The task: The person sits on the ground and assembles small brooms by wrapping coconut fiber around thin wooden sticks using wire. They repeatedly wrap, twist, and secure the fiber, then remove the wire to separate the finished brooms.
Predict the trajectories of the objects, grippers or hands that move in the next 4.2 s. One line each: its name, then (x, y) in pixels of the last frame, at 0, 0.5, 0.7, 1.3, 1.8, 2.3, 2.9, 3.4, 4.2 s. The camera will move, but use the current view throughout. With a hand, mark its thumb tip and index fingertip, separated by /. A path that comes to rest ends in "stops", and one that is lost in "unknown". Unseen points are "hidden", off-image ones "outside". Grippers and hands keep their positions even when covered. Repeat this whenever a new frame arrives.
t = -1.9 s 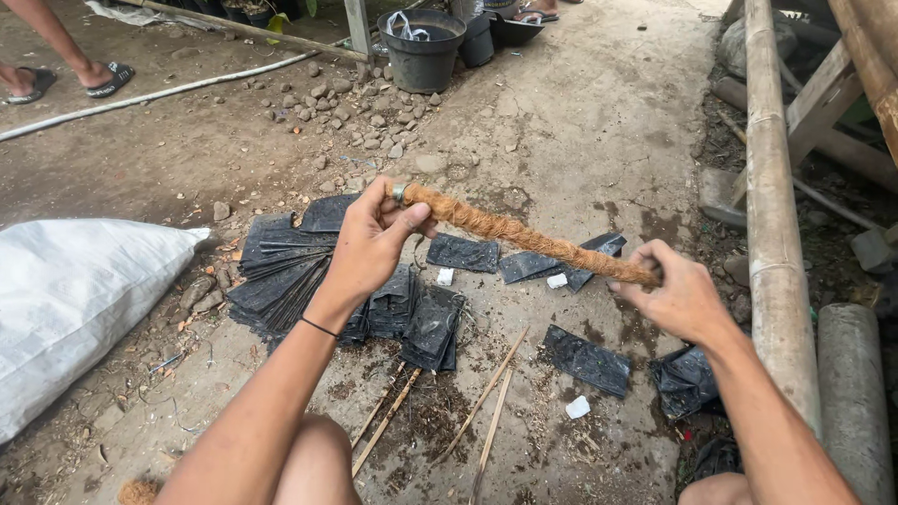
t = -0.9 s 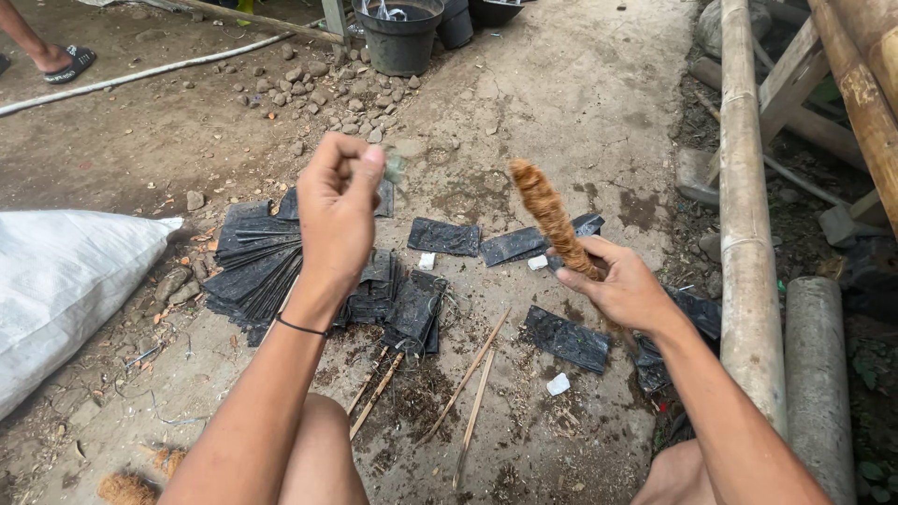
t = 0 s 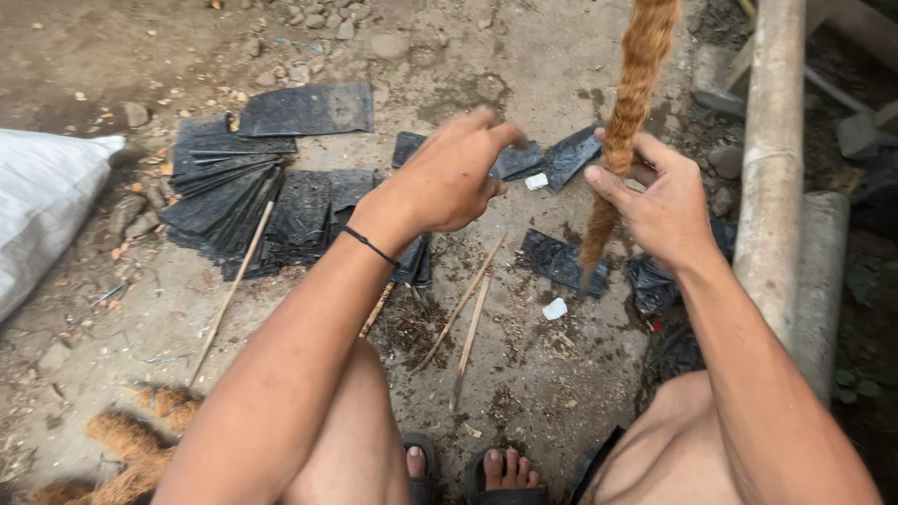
long wooden stick with thin coconut fiber wrapping: (622, 140) (613, 186) (593, 165) (383, 150) (366, 145) (359, 186) (464, 222) (466, 184) (473, 74)
long coconut fiber sleeve: hidden hidden hidden hidden hidden (208, 31) outside outside (44, 497)
small coconut fiber wad: hidden hidden hidden hidden hidden (386, 219) (505, 228) (499, 198) (483, 114)
left hand: (502, 189)/(528, 139) (582, 271)/(560, 225) (569, 225)/(564, 222) (322, 42)/(357, 84) (309, 45)/(339, 90) (251, 44)/(287, 76) outside (21, 425)/(46, 450) (512, 55)/(506, 110)
right hand: (586, 176)/(600, 139) (632, 144)/(619, 138) (610, 151)/(595, 141) (448, 277)/(454, 300) (442, 285)/(433, 296) (451, 311)/(458, 330) (612, 265)/(610, 259) unknown

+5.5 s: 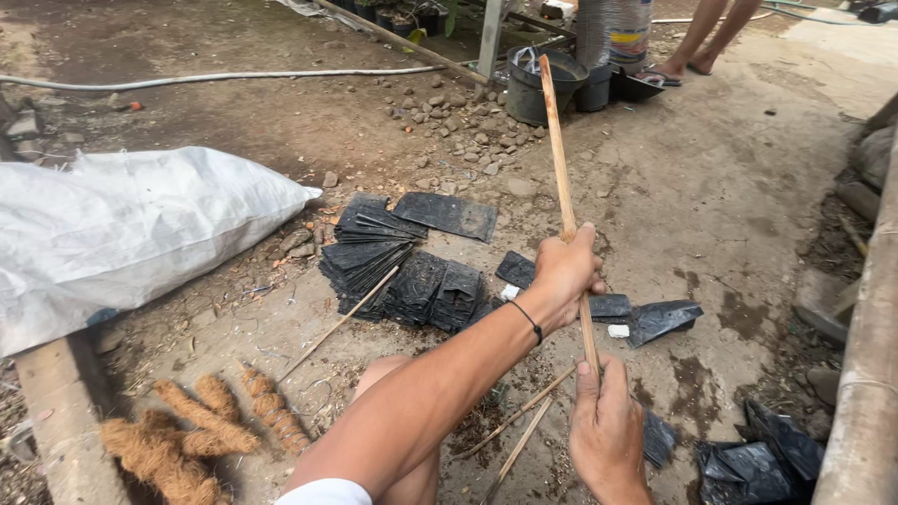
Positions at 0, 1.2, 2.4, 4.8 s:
long wooden stick with thin coconut fiber wrapping: (571, 238) (572, 232) (611, 232) (596, 396)
small coconut fiber wad: (577, 264) (583, 271) (579, 285) (225, 419)
left hand: (589, 226)/(592, 253) (611, 229)/(604, 259) (556, 240)/(583, 257) (258, 438)/(255, 426)
right hand: (584, 363)/(584, 367) (584, 369)/(575, 386) (593, 384)/(566, 395) (669, 361)/(667, 362)

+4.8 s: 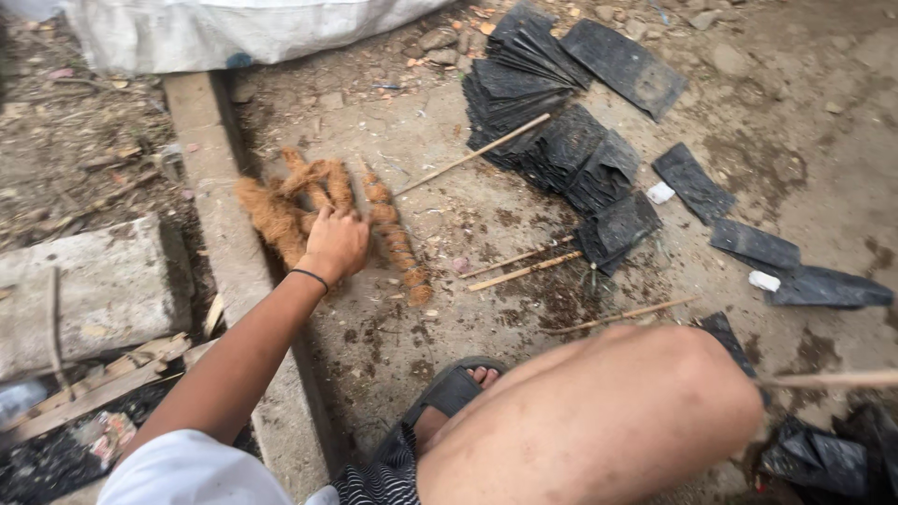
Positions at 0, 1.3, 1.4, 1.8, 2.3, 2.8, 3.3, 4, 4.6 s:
long wooden stick with thin coconut fiber wrapping: (835, 379) (767, 355) stops
thick coconut fiber stick bound with gray strap: (394, 236) outside outside outside outside outside outside outside outside
left hand: (363, 240)/(361, 227) outside (892, 6)/outside (877, 231)/(838, 221) outside (789, 234)/(777, 188) (853, 220)/(841, 222) outside (881, 192)/(890, 191)
right hand: (871, 350)/(861, 348) (785, 277)/(744, 263) (851, 305)/(789, 277) outside/(825, 331) outside outside/(863, 341) outside/(869, 358) outside/(827, 349) (878, 370)/(892, 357)

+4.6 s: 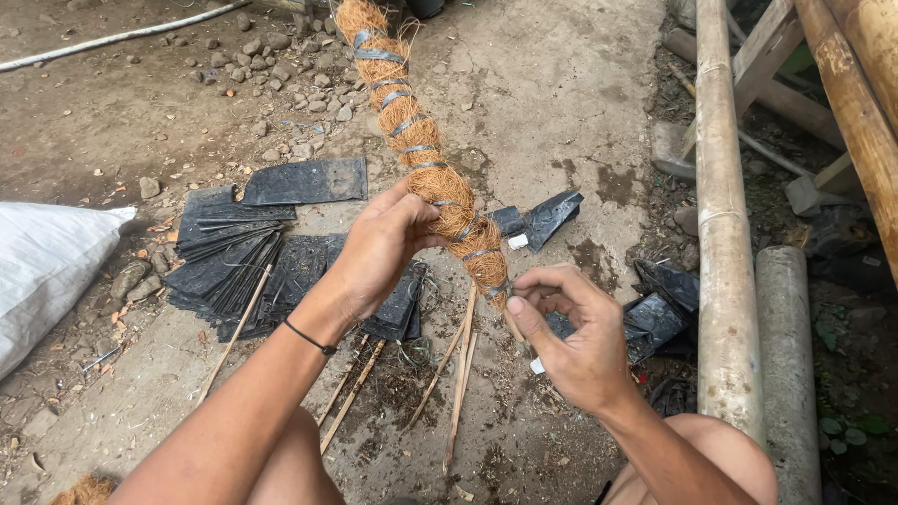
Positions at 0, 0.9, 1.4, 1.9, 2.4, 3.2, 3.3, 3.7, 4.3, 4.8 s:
thick coconut fiber stick bound with gray strap: (425, 161) (420, 166) (445, 175) (451, 176) (393, 170) (341, 164) (333, 160) (300, 155) (561, 154) (645, 212)
short gray strap piece: hidden hidden hidden hidden hidden (473, 332) (477, 327) (494, 307) (521, 276) (538, 279)
left hand: (427, 203)/(436, 195) (455, 200)/(460, 205) (479, 220)/(478, 225) (479, 226)/(475, 219) (426, 210)/(428, 198) (370, 179)/(375, 172) (354, 164)/(351, 162) (338, 151)/(347, 164) (521, 288)/(506, 274) (525, 261)/(509, 299)
right hand: (515, 306)/(516, 290) (500, 314)/(503, 298) (482, 327)/(491, 312) (495, 321)/(503, 313) (498, 338)/(499, 330) (507, 362)/(510, 372) (507, 367)/(507, 382) (496, 327)/(492, 321) (541, 279)/(540, 244) (572, 253)/(559, 247)

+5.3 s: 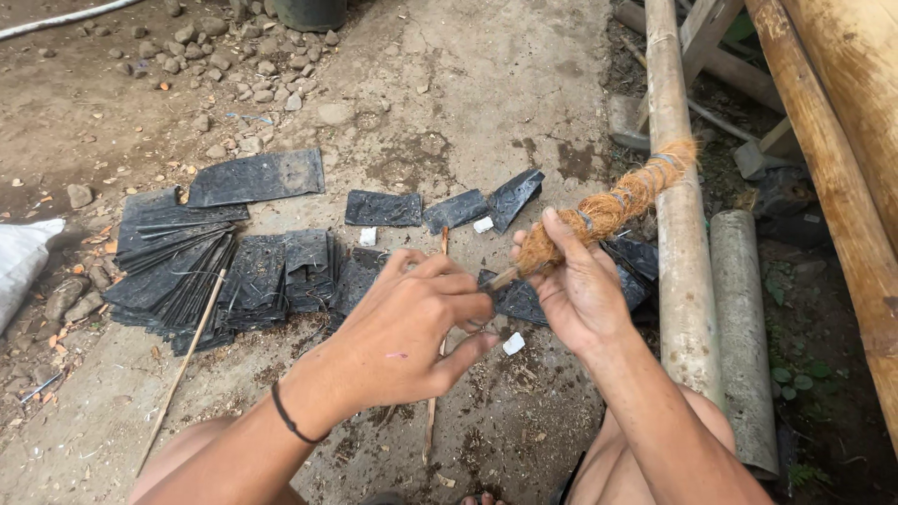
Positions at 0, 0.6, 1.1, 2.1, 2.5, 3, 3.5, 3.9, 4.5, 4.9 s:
thick coconut fiber stick bound with gray strap: (603, 213) (574, 217) (604, 229) (667, 182) (566, 175) (417, 205) (385, 196) (210, 179) (119, 176) (198, 219)
tapered coconut fiber tuft: hidden hidden hidden hidden hidden hidden (472, 299) (420, 321) (469, 284) (456, 299)
short gray strap piece: (484, 260) (470, 257) (470, 246) (396, 273) hidden hidden hidden hidden hidden hidden
left hand: (487, 339)/(474, 327) (462, 279)/(437, 284) (452, 252)/(434, 267) (394, 278)/(389, 281) (480, 239)/(467, 216) (418, 160)/(430, 168) (381, 141)/(370, 146) (182, 130)/(175, 136) (113, 137)/(106, 137) (206, 168)/(184, 160)
right hand: (554, 218)/(544, 220) (527, 235)/(516, 233) (550, 225)/(532, 229) (616, 194)/(604, 189) (509, 275)/(513, 242) (469, 288)/(434, 296) (450, 315)/(470, 303) (407, 362)/(425, 318) (469, 332)/(485, 279) (455, 344)/(475, 292)

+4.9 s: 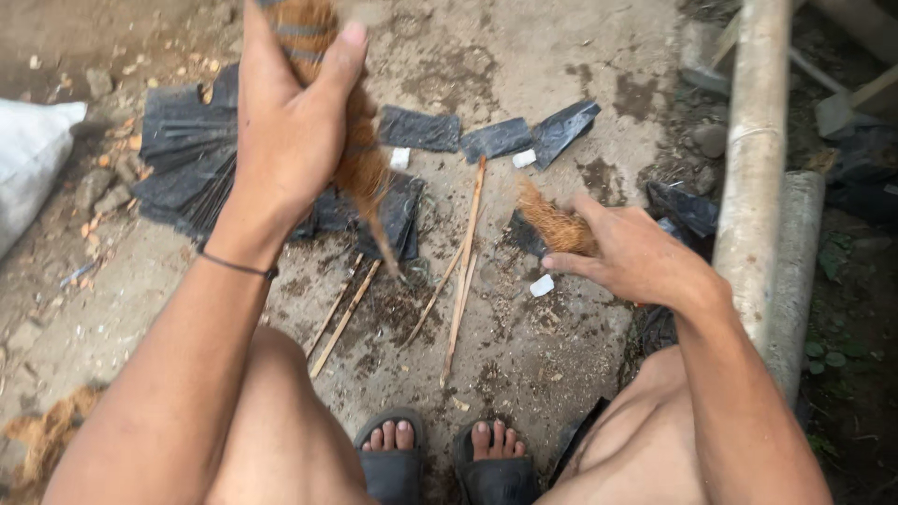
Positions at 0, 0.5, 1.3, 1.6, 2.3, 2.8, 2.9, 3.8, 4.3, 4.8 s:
thick coconut fiber stick bound with gray strap: (330, 98) (410, 120) (439, 40) outside outside outside outside (415, 211) (461, 193) (468, 190)
tapered coconut fiber tuft: (556, 224) (544, 158) outside (140, 7) hidden hidden hidden hidden hidden hidden
long gray binding strap: hidden hidden hidden hidden hidden (447, 222) (476, 159) (255, 54) (241, 39) outside
left hand: (349, 36)/(319, 24) (436, 89)/(445, 83) outside (106, 24)/(94, 5) (402, 223)/(358, 155) (551, 194)/(507, 112) (517, 137)/(506, 147) outside/(258, 76) outside/(199, 53) outside/(4, 27)
right hand: (553, 270)/(574, 220) (530, 188)/(542, 152) (511, 218)/(491, 222) (594, 155)/(577, 156) (569, 183)/(571, 181) (568, 200)/(567, 189) (570, 204)/(571, 190) (557, 249)/(555, 259) (573, 225)/(575, 236) (584, 217)/(585, 221)

